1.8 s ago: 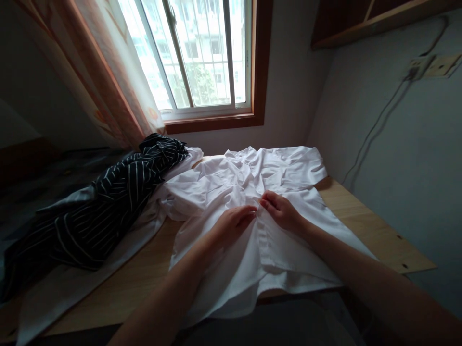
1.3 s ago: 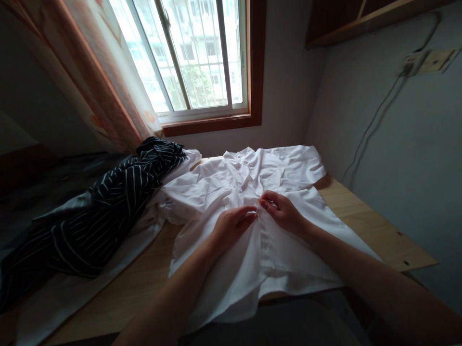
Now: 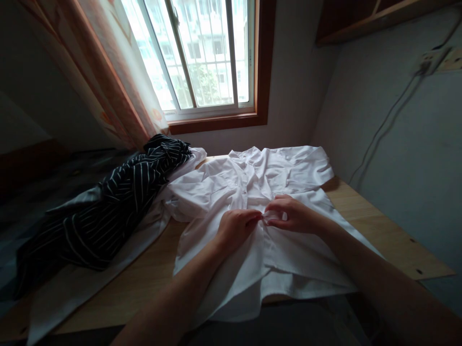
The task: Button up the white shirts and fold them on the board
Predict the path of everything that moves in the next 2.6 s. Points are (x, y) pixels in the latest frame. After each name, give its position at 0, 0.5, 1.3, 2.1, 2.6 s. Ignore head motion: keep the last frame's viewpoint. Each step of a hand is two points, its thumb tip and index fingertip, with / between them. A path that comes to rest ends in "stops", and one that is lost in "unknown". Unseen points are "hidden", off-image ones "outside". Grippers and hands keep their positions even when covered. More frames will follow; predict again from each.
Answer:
white button-up shirt: (260, 219) (257, 219) (256, 226) (273, 236) (274, 251)
left hand: (256, 219)/(260, 219) (229, 196)/(224, 205) (219, 200)/(219, 204) (268, 216)/(271, 205) (262, 234)/(266, 219)
right hand: (267, 223)/(266, 218) (282, 184)/(284, 198) (277, 210)/(280, 211) (290, 225)/(293, 226) (327, 241)/(319, 237)

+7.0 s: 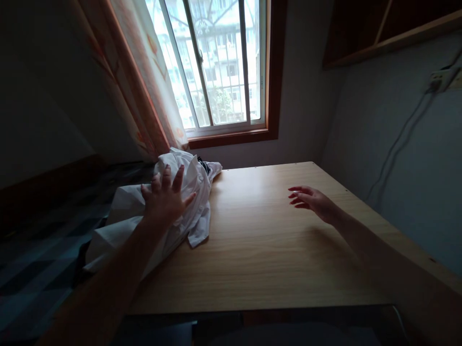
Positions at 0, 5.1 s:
left hand: (193, 192)/(180, 168) (251, 196)/(242, 208)
right hand: (294, 194)/(289, 191) (274, 209)/(276, 200)

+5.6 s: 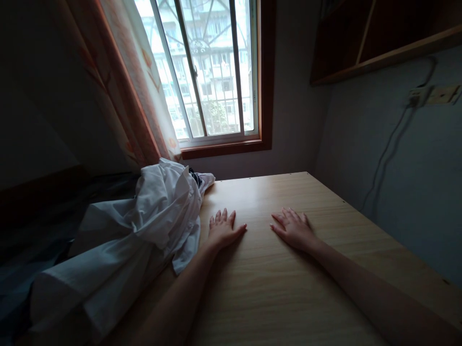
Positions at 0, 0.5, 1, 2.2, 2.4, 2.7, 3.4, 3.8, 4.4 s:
white button-up shirt: (134, 240) (134, 240) (134, 240) (242, 215) (271, 261) (267, 258) (262, 259) (262, 261) (251, 268)
left hand: (246, 226)/(234, 212) (243, 224)/(235, 213) (214, 199)/(210, 186) (203, 166)/(208, 163) (236, 208)/(233, 197) (247, 219)/(243, 209) (197, 206)/(199, 197) (145, 201)/(133, 184) (245, 223)/(242, 210)
right hand: (272, 225)/(273, 215) (272, 225)/(274, 215) (273, 226)/(275, 215) (292, 202)/(277, 203) (305, 193)/(284, 201) (291, 206)/(288, 196) (295, 203)/(291, 196) (293, 206)/(293, 194) (272, 241)/(261, 217)

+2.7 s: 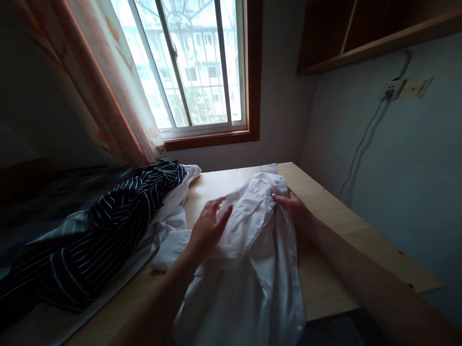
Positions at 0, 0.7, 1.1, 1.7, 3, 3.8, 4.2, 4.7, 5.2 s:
white button-up shirt: (249, 248) (245, 249) (245, 251) (235, 259) (237, 258) (239, 251) (235, 255) (238, 253) (256, 244)
left hand: (231, 211)/(227, 202) (177, 200)/(180, 191) (116, 198)/(100, 179) (229, 216)/(227, 203) (223, 218)/(221, 222) (199, 206)/(195, 209) (212, 217)/(213, 214) (213, 247)/(221, 223) (199, 228)/(213, 211)
right hand: (273, 196)/(272, 187) (278, 194)/(275, 187) (277, 197)/(276, 185) (255, 231)/(245, 209) (279, 190)/(279, 191) (311, 172)/(310, 168) (277, 201)/(283, 215) (272, 199)/(267, 195) (300, 183)/(300, 185)

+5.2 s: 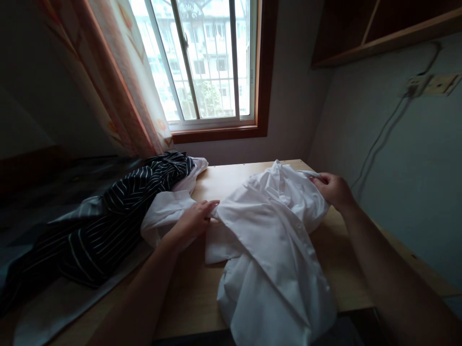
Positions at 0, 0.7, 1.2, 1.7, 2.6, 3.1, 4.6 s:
white button-up shirt: (263, 235) (260, 245) (263, 246) (261, 246) (263, 248) (262, 247) (255, 245)
left hand: (206, 217)/(220, 202) (193, 207)/(201, 190) (218, 222)/(199, 238) (224, 226)/(227, 205) (213, 200)/(218, 191) (244, 228)/(240, 210) (253, 230)/(251, 232)
right hand: (310, 179)/(310, 181) (307, 190)/(306, 183) unknown

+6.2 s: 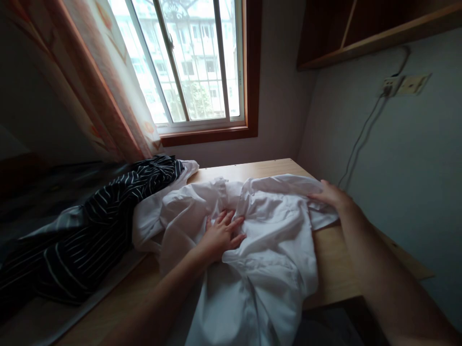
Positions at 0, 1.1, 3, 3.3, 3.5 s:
white button-up shirt: (242, 248) (229, 247) (236, 239) (242, 240) (243, 240)
left hand: (245, 236)/(243, 219) (236, 226)/(232, 213) (242, 226)/(246, 216) (244, 230)/(249, 221) (246, 233)/(250, 220)
right hand: (307, 195)/(316, 185) (275, 220)/(271, 186) (295, 182)/(293, 187) (305, 197)/(310, 198) (295, 193)/(297, 197)

